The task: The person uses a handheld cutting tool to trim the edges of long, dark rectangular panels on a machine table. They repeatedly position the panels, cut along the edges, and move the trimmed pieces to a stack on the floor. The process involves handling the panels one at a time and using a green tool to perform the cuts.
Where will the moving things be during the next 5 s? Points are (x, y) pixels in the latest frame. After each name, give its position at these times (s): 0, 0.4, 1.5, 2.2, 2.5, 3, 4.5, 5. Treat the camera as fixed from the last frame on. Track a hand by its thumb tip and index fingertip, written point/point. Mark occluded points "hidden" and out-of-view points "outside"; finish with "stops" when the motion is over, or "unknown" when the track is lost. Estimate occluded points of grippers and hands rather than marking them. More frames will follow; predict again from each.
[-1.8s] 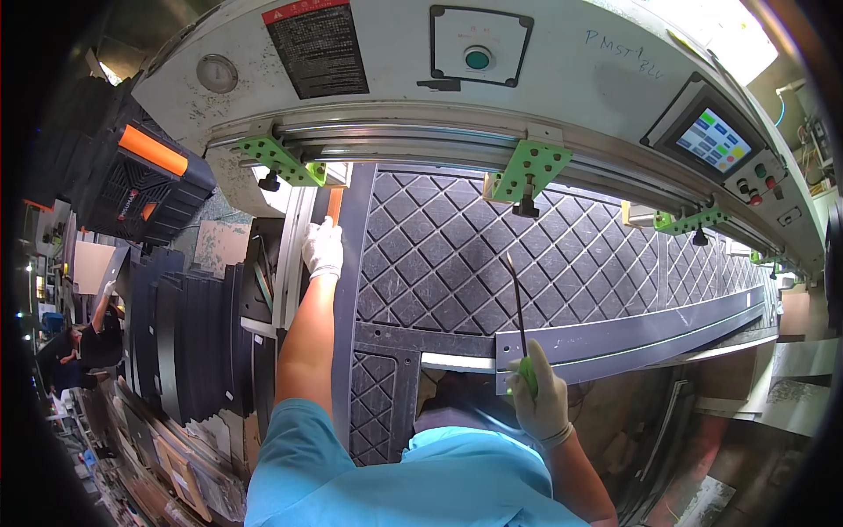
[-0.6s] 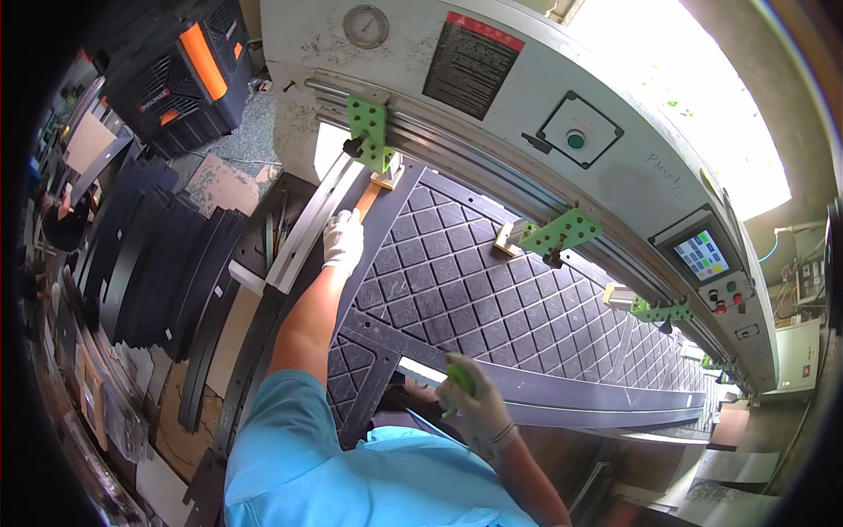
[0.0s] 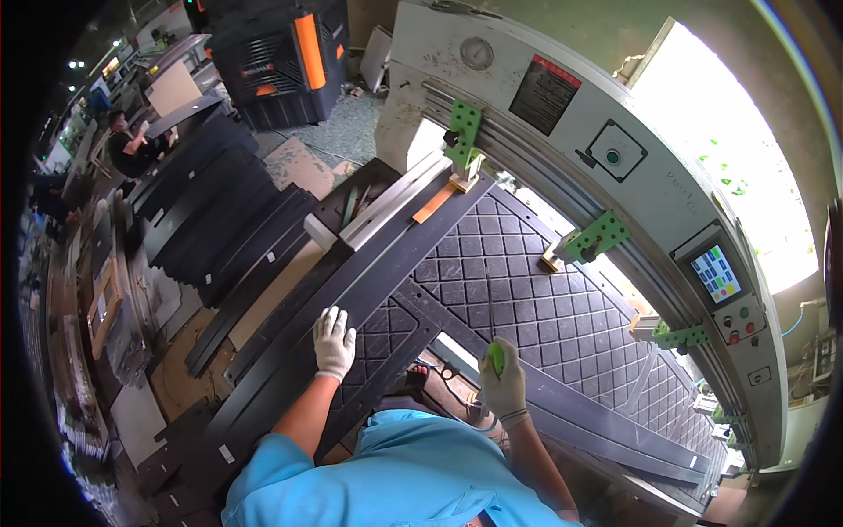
green air gun with long metal nozzle: (497, 356) (471, 400) (477, 409) (478, 403) (473, 401) (475, 399) (442, 329) (450, 254)
long dark grooved panel: (320, 310) (302, 320) (315, 304) (314, 302) (312, 303) (313, 305) (335, 333) (335, 333)
thin orange strip: (435, 203) (435, 203) (435, 203) (435, 203) (435, 203) (435, 203) (470, 272) (456, 311)
left hand: (352, 331)/(343, 312) (321, 374)/(307, 355) (310, 364)/(307, 355) (312, 365)/(307, 356) (312, 365)/(307, 356) (313, 366)/(306, 356) (436, 314)/(441, 296) (428, 349)/(441, 336)
right hand: (484, 359)/(493, 344) (461, 404)/(471, 387) (466, 411)/(478, 399) (467, 407)/(479, 392) (460, 405)/(474, 388) (465, 402)/(478, 388) (435, 329)/(444, 316) (438, 255)/(450, 250)

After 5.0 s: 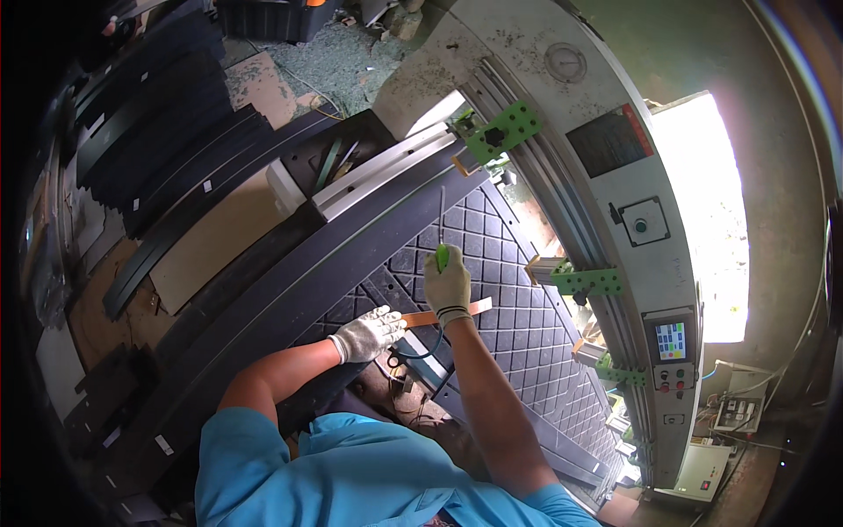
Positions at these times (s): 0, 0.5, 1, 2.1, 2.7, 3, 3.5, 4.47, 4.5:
green air gun with long metal nozzle: (443, 256) (444, 280) (433, 306) (426, 329) (428, 285) (413, 387) (412, 404) (402, 369) (402, 369)
long dark grooved panel: (279, 300) (279, 300) (234, 323) (245, 300) (250, 302) (243, 305) (249, 294) (253, 321) (249, 321)
left hand: (389, 343)/(404, 331) (373, 350)/(377, 324) (244, 375)/(220, 359) (137, 438)/(140, 428) (134, 439)/(136, 431) (136, 442)/(133, 436) (135, 442)/(136, 438) (146, 449)/(157, 445) (147, 450)/(157, 445)
right hand: (432, 255)/(442, 250) (434, 275)/(445, 271) (423, 297)/(422, 300) (422, 316)/(424, 320) (417, 277)/(423, 280) (405, 380)/(409, 372) (409, 400)/(413, 395) (393, 381)/(403, 379) (391, 382)/(399, 380)

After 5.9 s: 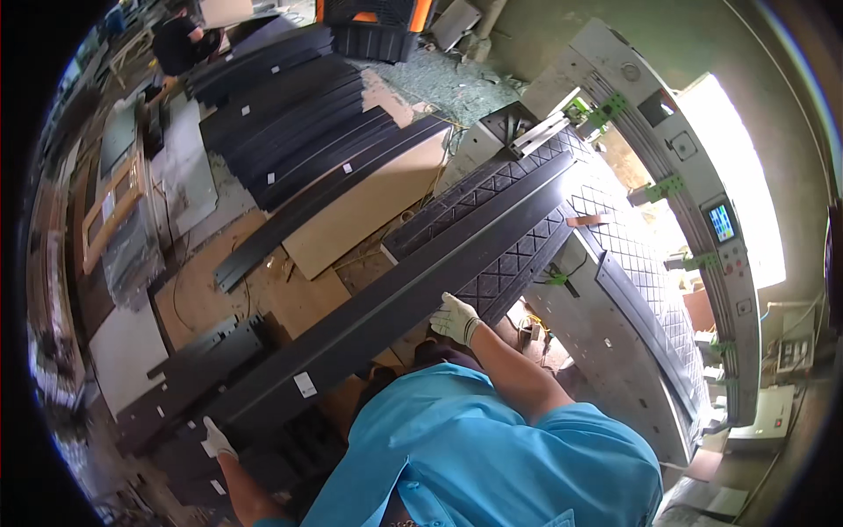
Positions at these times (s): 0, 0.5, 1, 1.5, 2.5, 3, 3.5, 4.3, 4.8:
long dark grooved panel: (402, 292) (392, 311) (324, 275) (300, 277) (306, 187) (318, 197) (349, 198) (330, 195) (330, 195)
left hand: (202, 416)/(211, 426) (184, 444)/(202, 453) (200, 502)/(219, 511) (161, 450)/(170, 471) (201, 220)/(199, 226) (230, 213)/(228, 220) (248, 239)/(248, 243) (249, 254)/(253, 260) (253, 256)/(249, 258)
right hand: (444, 292)/(433, 305) (436, 281)/(420, 283) (355, 257)/(352, 266) (328, 238)/(334, 243) (346, 204)/(356, 209) (358, 224)/(369, 228) (371, 229)/(376, 229) (374, 247)/(384, 249) (362, 265)/(373, 269)

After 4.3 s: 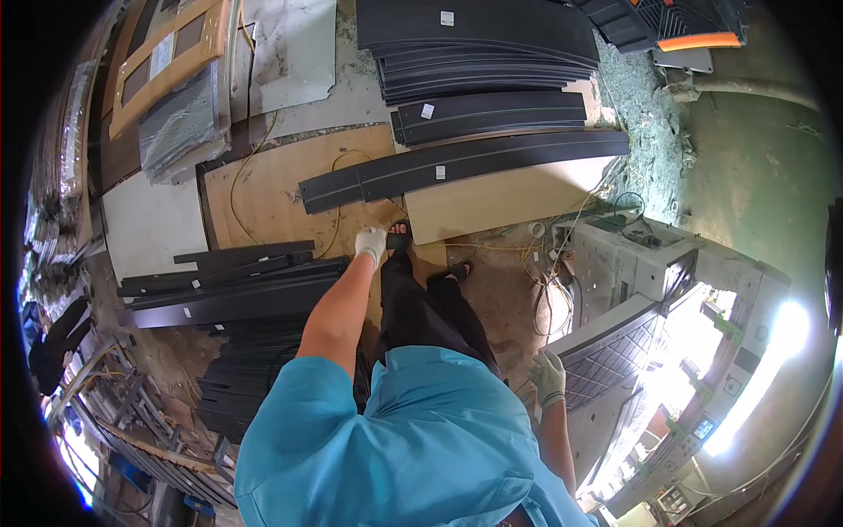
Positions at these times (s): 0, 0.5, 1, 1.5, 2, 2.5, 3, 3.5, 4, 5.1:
left hand: (381, 229)/(382, 233) (395, 250)/(391, 253) (530, 322)/(532, 300) (557, 351)/(567, 334) (552, 350)/(563, 336) (605, 389)/(611, 382) (620, 374)/(617, 370) (611, 396)/(605, 393) (599, 387)/(579, 378) (546, 394)/(524, 393)
right hand: (542, 356)/(543, 350) (521, 358)/(522, 351) (492, 406)/(488, 401) (466, 447)/(463, 451) (531, 446)/(533, 445) (563, 433)/(564, 433) (572, 437)/(572, 436) (593, 450)/(592, 442) (588, 436)/(587, 425) (612, 414)/(610, 413)

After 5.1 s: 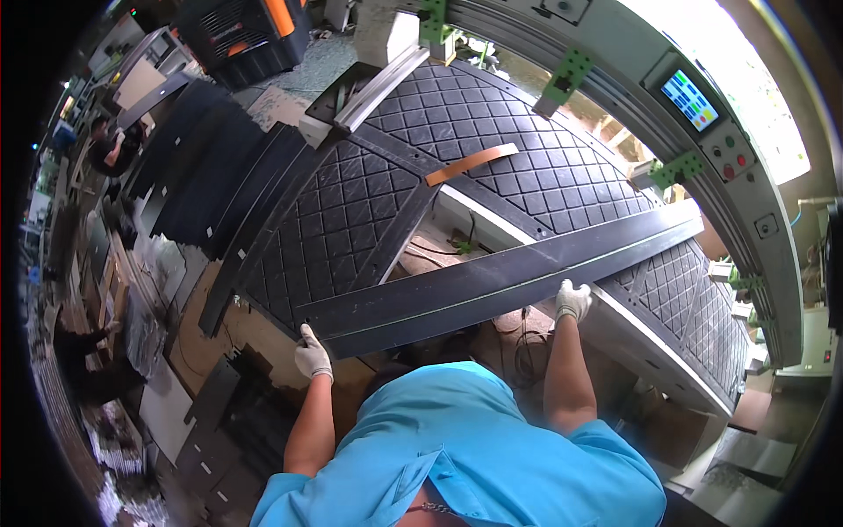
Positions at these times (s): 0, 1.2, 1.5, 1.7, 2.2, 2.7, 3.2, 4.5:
green air gun with long metal nozzle: (465, 246) hidden hidden hidden (514, 383) (456, 411) (314, 412) (381, 362)
long dark grooved panel: (507, 283) (485, 260) (489, 260) (491, 264) (532, 279) (494, 302) (445, 315) (445, 315)
left hand: (306, 322)/(313, 341) (286, 301)/(286, 320) (292, 304)/(297, 327) (299, 299)/(303, 316) (328, 301)/(321, 306) (337, 304)/(334, 303) stops
right hand: (565, 280)/(570, 284) (465, 265)/(470, 259) (471, 267)/(475, 261) (476, 288)/(478, 282) (526, 368)/(527, 365) (455, 400)/(462, 381) (325, 408)/(339, 387) (389, 351)/(408, 349)

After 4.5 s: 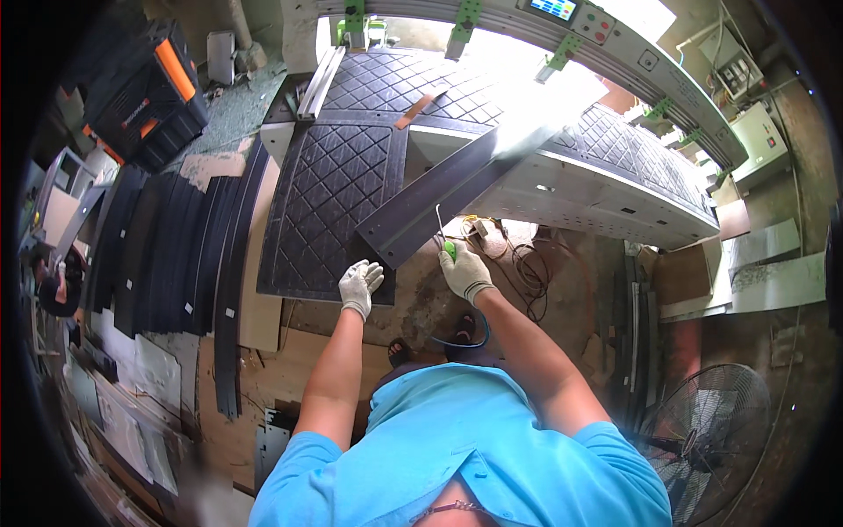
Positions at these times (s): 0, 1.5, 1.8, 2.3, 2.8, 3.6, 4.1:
green air gun with long metal nozzle: (449, 248) (502, 201) (531, 174) (535, 164) (542, 189) (522, 208) (542, 173)
long dark grooved panel: (474, 171) (520, 148) (526, 140) (526, 138) (539, 128) (514, 148) (533, 148)
left hand: (364, 264)/(366, 260) (400, 252)/(384, 230) (399, 258)/(382, 234) (395, 262)/(377, 240) (447, 208)/(425, 184) (431, 204)/(414, 207) (418, 230)/(396, 242)
right hand: (444, 252)/(454, 248) (495, 200)/(502, 200) (525, 171)/(531, 174) (531, 163)/(535, 168) (537, 186)/(542, 186) (520, 205)/(525, 208) (538, 171)/(544, 176)

